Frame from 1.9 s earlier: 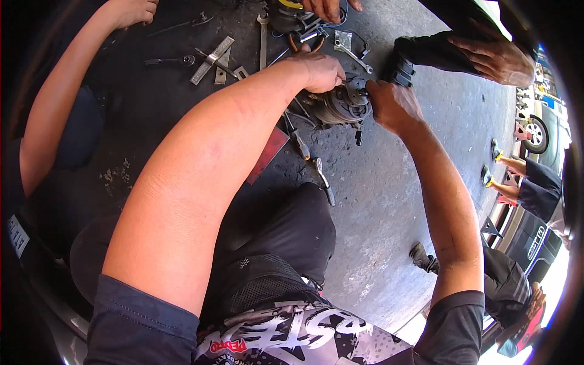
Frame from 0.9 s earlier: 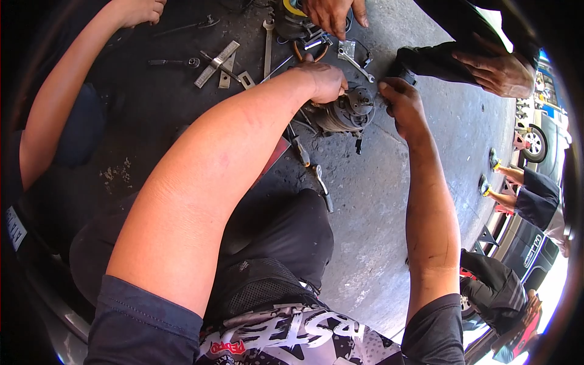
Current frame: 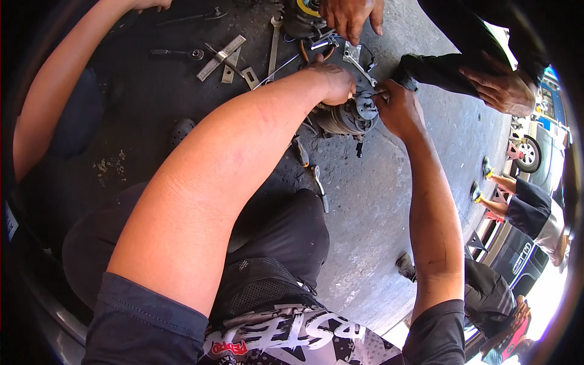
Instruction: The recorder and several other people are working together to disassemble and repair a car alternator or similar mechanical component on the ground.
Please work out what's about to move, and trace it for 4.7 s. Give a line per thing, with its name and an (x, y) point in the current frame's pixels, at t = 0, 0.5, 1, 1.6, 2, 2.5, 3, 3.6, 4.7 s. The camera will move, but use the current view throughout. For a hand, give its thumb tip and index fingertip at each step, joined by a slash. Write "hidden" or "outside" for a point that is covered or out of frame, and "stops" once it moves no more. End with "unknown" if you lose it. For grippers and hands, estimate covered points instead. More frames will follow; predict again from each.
slim steel wrench: (353, 96) hidden hidden (346, 92) (350, 96) hidden hidden hidden (338, 96)
small dark bolt: (377, 95) hidden hidden (376, 97) (384, 106) (378, 115) (378, 116) (374, 110) hidden
left hand: (348, 93)/(352, 92) (347, 92)/(352, 92) (346, 94)/(347, 95) (325, 86)/(327, 80) (332, 81)/(332, 81) (324, 116)/(324, 108) (325, 117)/(327, 102) (325, 109)/(325, 97) (320, 91)/(323, 88)
right hand: (375, 98)/(375, 89) (373, 97)/(378, 98) (370, 94)/(377, 97) (374, 95)/(382, 96) (387, 101)/(386, 100) (384, 112)/(386, 111) (384, 118)/(385, 115) (382, 111)/(381, 110) (374, 103)/(375, 95)

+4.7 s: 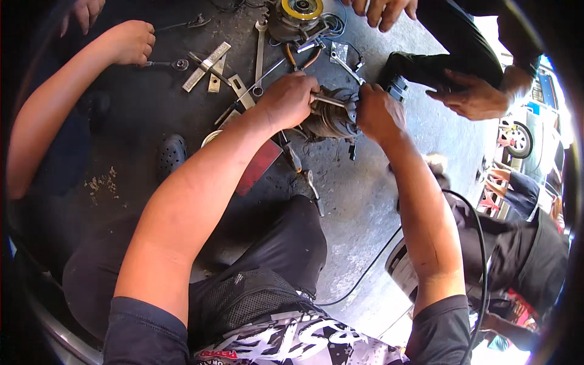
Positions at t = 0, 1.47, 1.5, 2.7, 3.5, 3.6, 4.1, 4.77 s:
slim steel wrench: (328, 100) (332, 100) (332, 99) (341, 102) (331, 102) (332, 103) hidden hidden
small dark bolt: hidden (359, 116) (359, 115) (365, 114) (373, 118) hidden hidden hidden
left hand: (310, 96)/(313, 93) (314, 96)/(316, 93) (313, 96)/(316, 92) (314, 91)/(316, 91) (315, 102)/(320, 89) (321, 109)/(328, 95) (352, 125)/(348, 113) (355, 125)/(354, 120)
right hand: (365, 106)/(366, 97) (366, 117)/(362, 110) (367, 116)/(363, 109) (364, 114)/(363, 106) (377, 131)/(383, 121) (436, 142)/(441, 124) (449, 259)/(448, 260) (289, 167)/(291, 159)

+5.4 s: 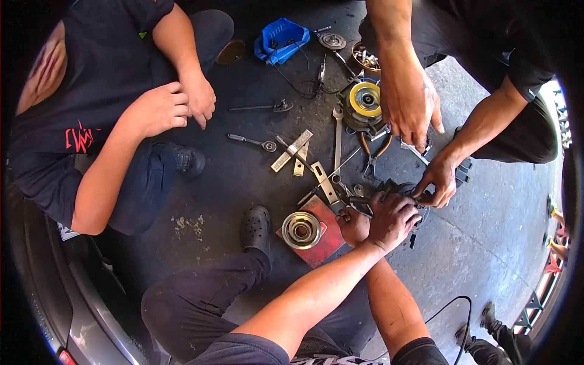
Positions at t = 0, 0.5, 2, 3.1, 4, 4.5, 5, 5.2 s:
chrome ratchet with socket: hidden hidden hidden hidden (291, 213) (291, 213) (291, 213) (312, 222)
left hand: (419, 218)/(415, 211) (413, 218)/(413, 213) (403, 209)/(400, 195) (403, 206)/(402, 188) (404, 216)/(407, 183) (406, 216)/(405, 183) (410, 217)/(405, 182) (412, 216)/(407, 180)
right hand: (337, 219)/(341, 214) (344, 238)/(346, 234) (409, 213)/(410, 213) (410, 211)/(413, 211) (428, 209)/(427, 203) (369, 254)/(372, 244) (322, 231)/(304, 214) (306, 246)/(301, 223)

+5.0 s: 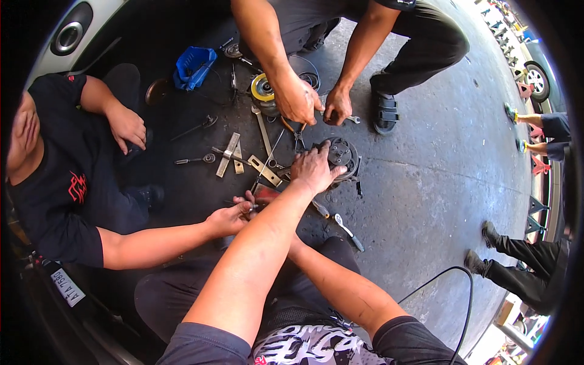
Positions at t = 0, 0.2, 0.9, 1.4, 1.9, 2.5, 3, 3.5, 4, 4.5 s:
chrome ratchet with socket: (253, 208) (272, 209) (348, 212) (374, 152) (371, 148) (372, 147) (366, 149) (378, 153) (365, 145) (366, 145)
right hand: (263, 205)/(244, 198) (254, 222)/(244, 206) (369, 202)/(359, 204) (362, 162)/(369, 151) (362, 159)/(362, 149) (362, 157)/(359, 148) (353, 157)/(353, 146) (356, 144)/(351, 136) (353, 144)/(343, 135) (352, 154)/(354, 142)

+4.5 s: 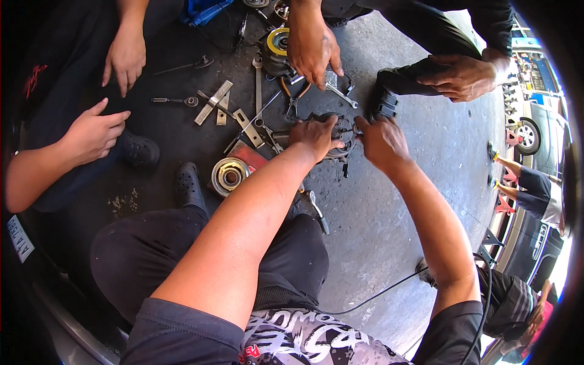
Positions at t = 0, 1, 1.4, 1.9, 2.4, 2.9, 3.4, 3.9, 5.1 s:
chrome ratchet with socket: (358, 131) (359, 131) (364, 146) (357, 131) (358, 129) (359, 129) (359, 130) (361, 130) (366, 135)
right hand: (356, 134)/(361, 123) (359, 136)/(365, 130) (354, 136)/(364, 136) (362, 133)/(367, 129) (353, 137)/(365, 132) (347, 132)/(362, 129) (356, 130)/(365, 128) stops

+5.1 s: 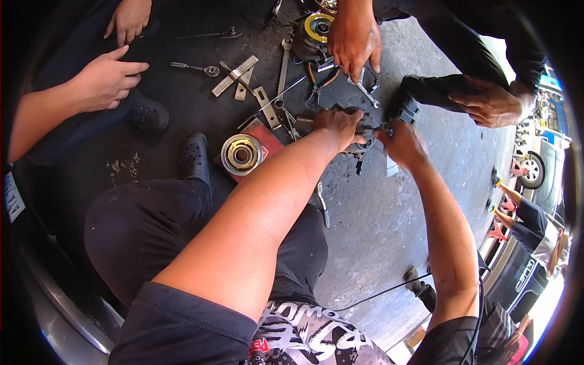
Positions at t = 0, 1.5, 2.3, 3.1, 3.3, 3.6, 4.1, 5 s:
chrome ratchet with socket: (388, 137) (365, 152) (370, 98) (376, 122) (378, 121) (381, 131) (376, 121) (377, 119)
right hand: (382, 136)/(390, 131) (367, 136)/(376, 122) (378, 123)/(380, 107) (372, 122)/(373, 110) (374, 123)/(377, 111) (374, 130)/(378, 120) (373, 125)/(374, 112) (366, 120)/(371, 108)

